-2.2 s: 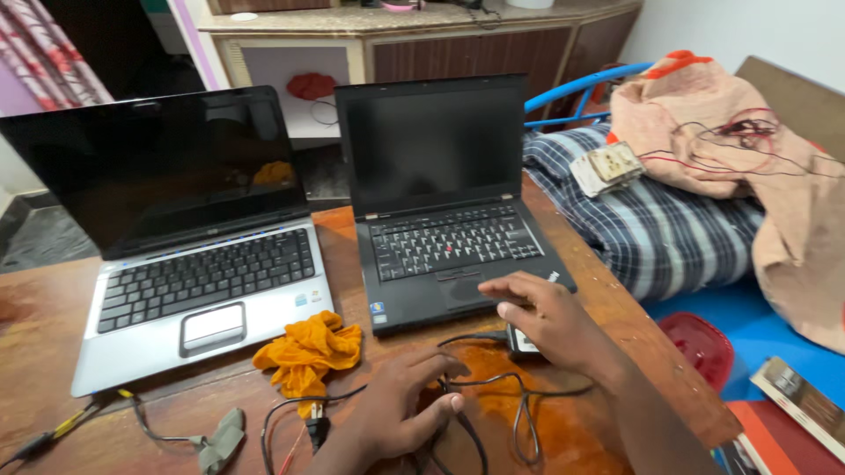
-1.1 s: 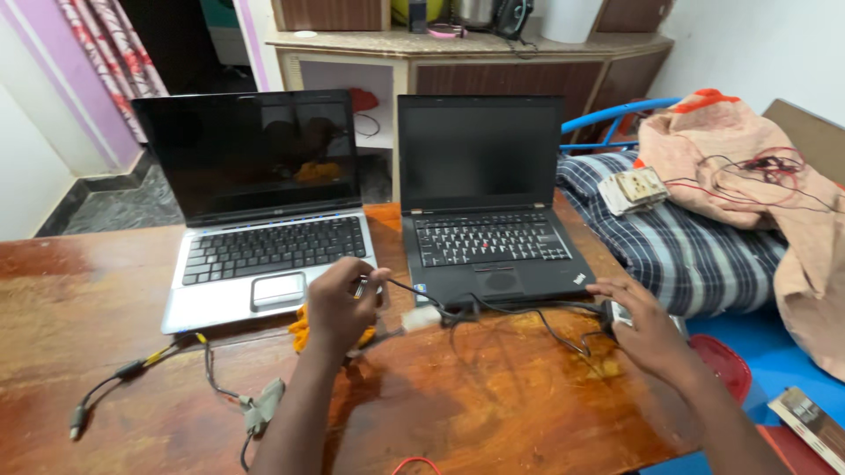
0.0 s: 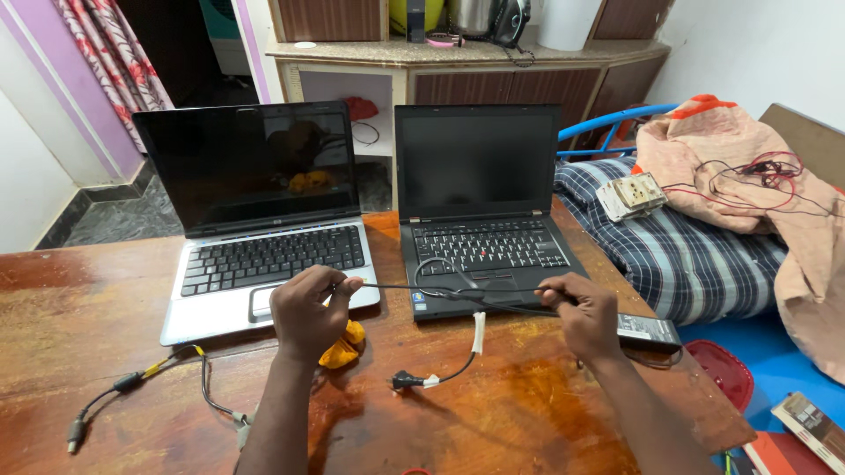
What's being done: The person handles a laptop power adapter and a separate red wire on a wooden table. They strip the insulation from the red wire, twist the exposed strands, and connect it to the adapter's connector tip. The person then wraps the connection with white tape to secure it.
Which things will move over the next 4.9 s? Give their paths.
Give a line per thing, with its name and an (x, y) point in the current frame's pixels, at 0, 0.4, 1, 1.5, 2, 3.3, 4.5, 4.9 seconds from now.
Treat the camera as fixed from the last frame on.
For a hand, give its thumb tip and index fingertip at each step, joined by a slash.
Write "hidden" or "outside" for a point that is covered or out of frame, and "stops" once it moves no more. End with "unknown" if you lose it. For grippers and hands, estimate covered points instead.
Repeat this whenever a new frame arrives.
black laptop power adapter with cables: (642, 331) (625, 330) (617, 319) stops
left hand: (360, 274)/(345, 286) (352, 271)/(336, 284) (363, 267)/(352, 277) (414, 303)/(401, 306) (429, 310)/(433, 300) (327, 275)/(322, 274) (341, 269)/(350, 268) (411, 313)/(404, 318)
right hand: (551, 289)/(541, 289) (535, 261)/(527, 263) (483, 264)/(474, 258) (457, 301)/(453, 297) (449, 305)/(459, 285) (454, 330)/(451, 294) (471, 297)/(467, 292) (486, 263)/(469, 270)

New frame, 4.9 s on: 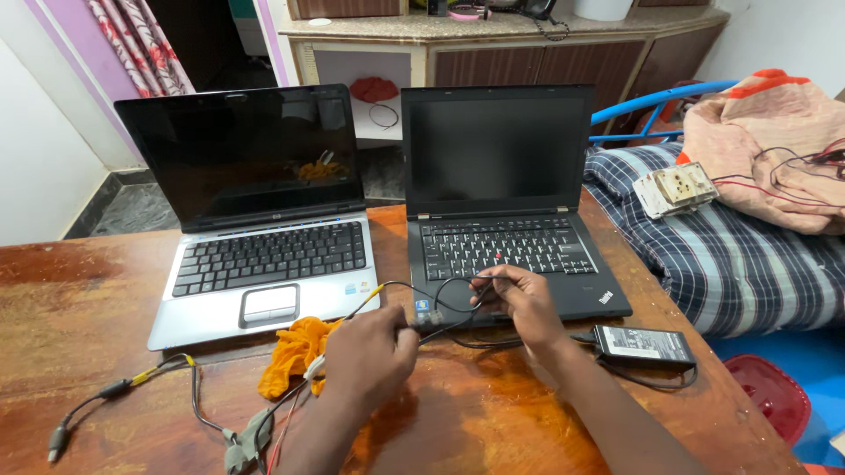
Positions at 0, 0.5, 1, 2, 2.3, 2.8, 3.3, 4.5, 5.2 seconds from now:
black laptop power adapter with cables: (644, 346) (642, 346) (638, 344) (496, 332) (487, 340) (480, 344) (460, 345) (355, 389) (374, 380)
left hand: (405, 331)/(399, 334) (425, 361)/(431, 353) (429, 309)/(441, 307) (217, 257)/(238, 270) (233, 258)/(246, 269) (362, 290)/(359, 273) (410, 313)/(398, 279) (394, 318)/(386, 335) (403, 306)/(391, 308)
right hand: (495, 273)/(476, 280) (496, 278)/(483, 274) (487, 300)/(476, 281) (675, 226)/(681, 220) (634, 236)/(639, 223) (534, 276)/(517, 235) (444, 316)/(434, 317) (640, 227)/(635, 224) (543, 258)/(522, 253)

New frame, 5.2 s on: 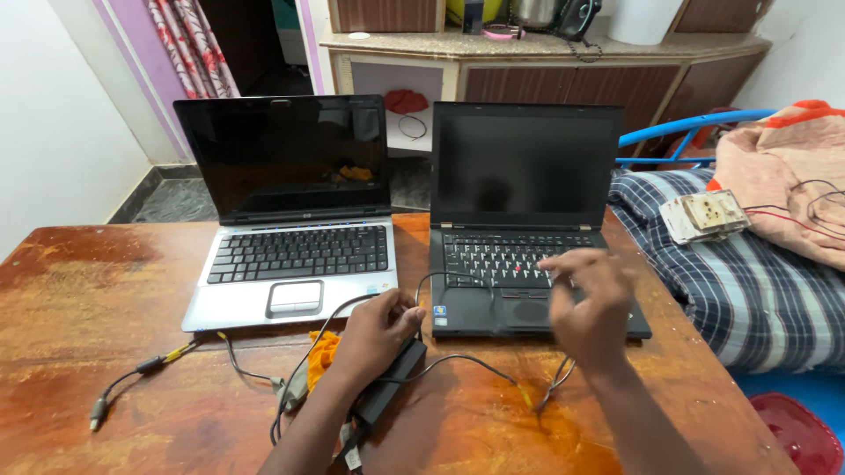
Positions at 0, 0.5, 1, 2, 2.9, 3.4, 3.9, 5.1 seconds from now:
black laptop power adapter with cables: (389, 381) (393, 379) (395, 380) (445, 377) (429, 377) (437, 385) (437, 381) (464, 389)
left hand: (422, 312)/(409, 313) (396, 318)/(398, 292) (397, 292)/(402, 281) (281, 260)/(280, 257) (264, 261)/(259, 228) (157, 253)/(165, 262) (83, 290)/(103, 300) (341, 314)/(323, 314)
right hand: (563, 274)/(543, 268) (436, 391)/(426, 388) (405, 402)/(390, 349) (449, 378)/(429, 349) (500, 376)/(490, 398) (720, 317)/(711, 338) (717, 275)/(715, 294) (451, 441)/(464, 425)

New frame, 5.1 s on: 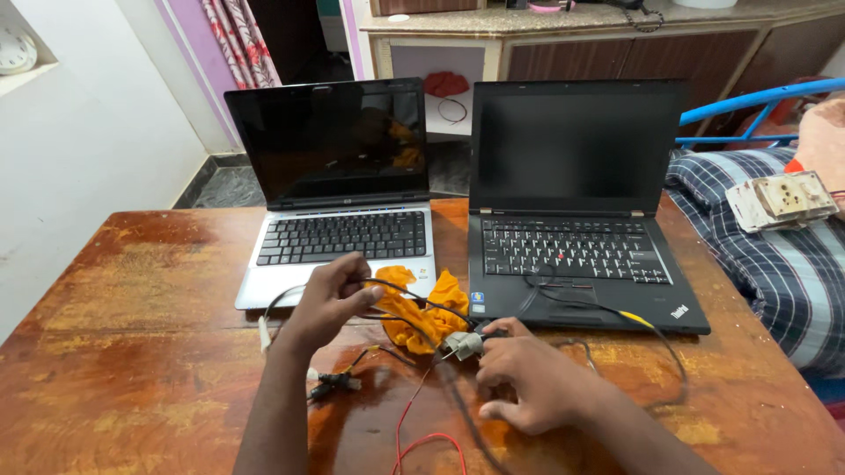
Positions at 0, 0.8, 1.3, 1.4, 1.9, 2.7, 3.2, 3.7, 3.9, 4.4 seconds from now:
black laptop power adapter with cables: (499, 369) (527, 363) (514, 359) (509, 356) (504, 361) (512, 360) (515, 361) (514, 364) (513, 366) (537, 374)
orange cloth: (420, 311) (426, 325) (431, 360) (433, 304) (418, 322) (286, 267) (334, 268) (330, 261) stops
left hand: (379, 292)/(361, 291) (414, 277)/(405, 254) (469, 309)/(460, 295) (449, 295)/(437, 290) (425, 273)/(426, 264) (141, 269)/(136, 274) (356, 292)/(367, 270) (489, 324)/(490, 267) (496, 301)/(494, 291) (356, 252)/(322, 253)
right hand: (485, 420)/(498, 405) (434, 369)/(438, 335) (594, 265)/(567, 266) (605, 260)/(574, 261) (632, 248)/(590, 243) (707, 237)/(682, 251) (647, 237)/(626, 261) (618, 249)/(607, 284) (647, 265)/(641, 304) (816, 224)/(819, 250)

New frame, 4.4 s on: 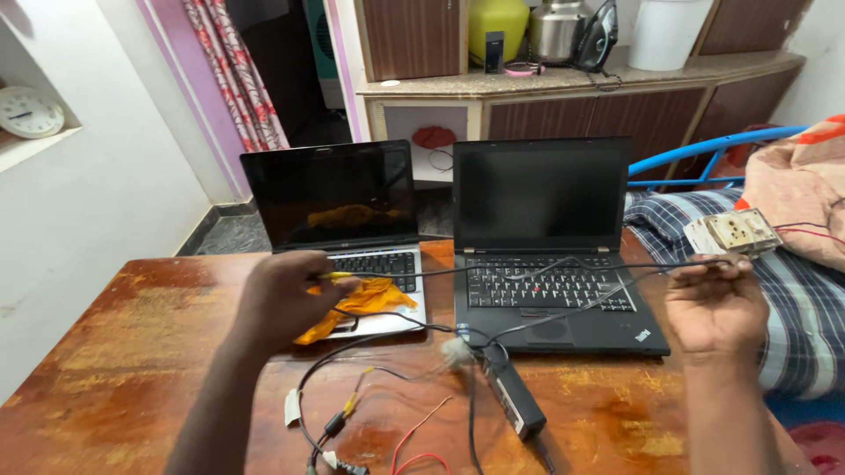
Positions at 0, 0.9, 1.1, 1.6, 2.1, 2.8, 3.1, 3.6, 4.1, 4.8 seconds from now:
black laptop power adapter with cables: (512, 392) (488, 385) (484, 380) (561, 391) (581, 366) (596, 379) (592, 379) (576, 385) (534, 374) (524, 375)
left hand: (351, 286)/(322, 288) (285, 270)/(260, 269) (259, 271)/(261, 272) (252, 316)/(252, 317) (362, 354)/(360, 340) (388, 359)/(385, 408) (400, 376)/(398, 383) (374, 354)/(368, 358) (326, 300)/(349, 311) (405, 375)/(409, 347)
right hand: (740, 253)/(744, 276) (551, 295)/(547, 318) (485, 401)/(504, 352) (580, 394)/(558, 366) (532, 391)/(500, 363) (534, 324)/(526, 329) (501, 335)/(506, 341) (586, 306)/(579, 308) (554, 318)/(560, 305) (516, 337)/(514, 330)

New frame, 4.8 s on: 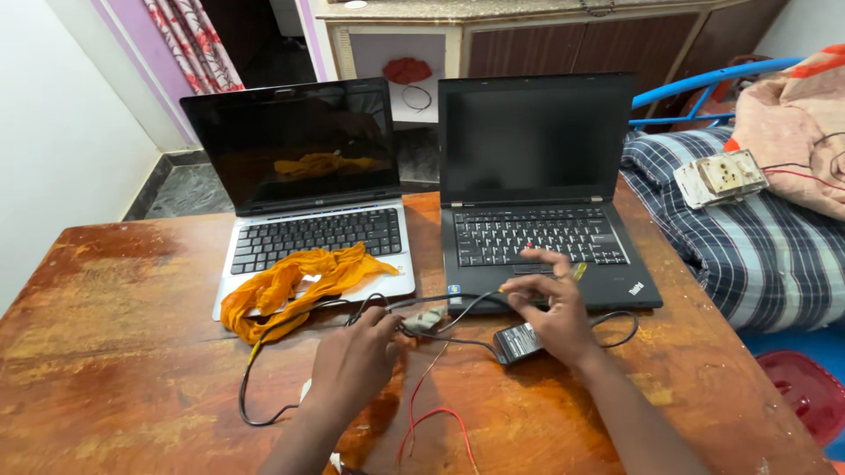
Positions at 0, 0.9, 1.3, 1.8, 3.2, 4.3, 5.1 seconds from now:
black laptop power adapter with cables: (523, 340) (575, 329) (640, 321) (626, 322) (628, 326) (624, 325) (616, 321)
red wire: (425, 413) (425, 413) (425, 413) (425, 413) (425, 413) (477, 365) (463, 351)
left hand: (397, 348)/(399, 318) (267, 280)/(260, 267) (205, 276)/(187, 280) (356, 295)/(347, 273) (407, 334)/(413, 331) (386, 369)/(416, 358) (442, 341)/(437, 316)
right hand: (513, 300)/(511, 293) (512, 343)/(485, 293) (572, 312)/(548, 284) (479, 368)/(484, 363) (529, 298)/(522, 294) (487, 334)/(492, 324) (488, 328)/(487, 327)

